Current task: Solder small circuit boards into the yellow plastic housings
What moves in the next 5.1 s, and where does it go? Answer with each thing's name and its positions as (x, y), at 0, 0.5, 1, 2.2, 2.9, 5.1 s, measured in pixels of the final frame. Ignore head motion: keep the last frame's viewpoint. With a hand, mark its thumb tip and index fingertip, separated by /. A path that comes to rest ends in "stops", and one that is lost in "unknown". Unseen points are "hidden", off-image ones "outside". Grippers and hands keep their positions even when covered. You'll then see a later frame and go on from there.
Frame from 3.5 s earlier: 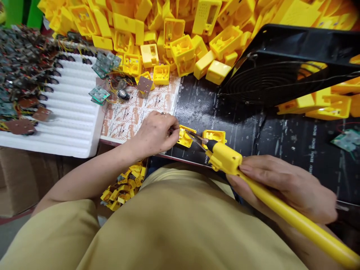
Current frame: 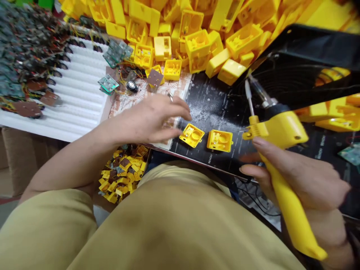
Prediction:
yellow soldering gun: (278, 132) (238, 124) (236, 119) (221, 116) (233, 115) (247, 173)
yellow plastic housing: (220, 140) (212, 141) (209, 137) (205, 141) (215, 144) (215, 146)
yellow plastic housing: (154, 73) (154, 73) (190, 125) (190, 133) (200, 134) (197, 141)
wired brown circuit board with speaker: (155, 78) (155, 78) (155, 78) (120, 17) (171, 17) hidden
left hand: (184, 133)/(195, 126) (154, 114)/(163, 107) (180, 122)/(182, 121) (123, 16)/(123, 8) (165, 3)/outside (183, 139)/(181, 140)
right hand: (245, 159)/(255, 140) (218, 146)/(211, 138) (211, 147)/(213, 135) (192, 149)/(196, 132) (204, 144)/(206, 129) (250, 191)/(261, 193)

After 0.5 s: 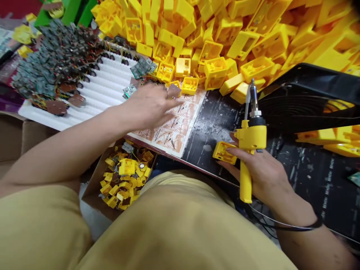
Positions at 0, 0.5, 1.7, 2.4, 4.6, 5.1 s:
yellow soldering gun: (251, 138) (249, 134) (235, 129) (247, 130) (261, 185) (265, 178)
yellow plastic housing: (225, 152) (222, 148) (218, 152) (227, 155) (228, 157) (228, 157)
yellow plastic housing: (173, 86) (204, 135) (203, 142) (213, 144) (208, 151) (206, 150)
wired brown circuit board with speaker: (174, 92) (174, 92) (157, 39) (200, 43) hidden (188, 153)
left hand: (171, 121)/(179, 116) (195, 131)/(195, 131) (160, 39)/(160, 33) (200, 35)/(207, 30) (195, 148)/(192, 148) (192, 147)/(194, 147)
right hand: (229, 158)/(225, 149) (222, 158)/(227, 146) (203, 158)/(210, 142) (216, 154)/(220, 140) (264, 204)/(277, 206) (268, 193)/(274, 180)

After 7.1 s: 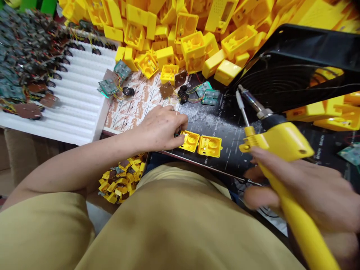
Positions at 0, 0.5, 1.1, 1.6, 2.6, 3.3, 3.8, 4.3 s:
yellow soldering gun: (280, 144) (240, 130) (257, 134) (251, 134) (252, 168) (260, 166) (255, 168) (249, 169)
yellow plastic housing: (209, 146) (207, 144) (204, 142) (204, 142) (198, 137) (200, 137) (197, 137) (197, 134)
yellow plastic housing: (190, 141) (154, 136) stops
wired green circuit board: (211, 97) (211, 97) (215, 100) (205, 87) hidden hidden hidden hidden
left hand: (181, 134)/(180, 131) (172, 129)/(171, 120) (207, 96)/(205, 101) (203, 80)/(201, 84) (189, 128)/(187, 128) (191, 129)/(187, 129) (191, 130)/(189, 131) (186, 132)/(181, 135)
right hand: (245, 182)/(254, 151) (208, 154)/(208, 144) (216, 156)/(221, 144) (212, 160)/(220, 145) (256, 188)/(266, 167) (250, 180)/(260, 183) unknown

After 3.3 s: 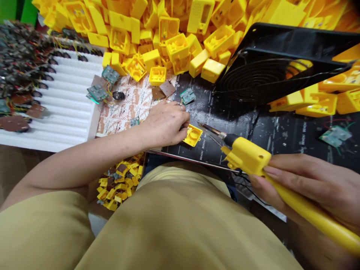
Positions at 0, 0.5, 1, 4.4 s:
yellow soldering gun: (249, 157) (243, 159) (238, 160) (263, 128)
yellow plastic housing: (192, 135) (189, 135) (189, 132) (159, 134)
left hand: (183, 128)/(179, 128) (182, 128)/(181, 130) (178, 132)/(173, 135) (175, 106)/(182, 108)

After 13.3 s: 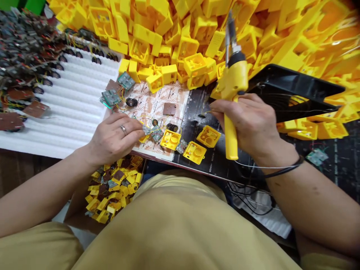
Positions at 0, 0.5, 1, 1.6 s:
yellow soldering gun: (233, 83) (256, 105) (280, 127) (231, 105)
left hand: (138, 134)/(142, 138) (139, 130)/(141, 130) (163, 133)/(156, 134) (172, 132)/(173, 134)

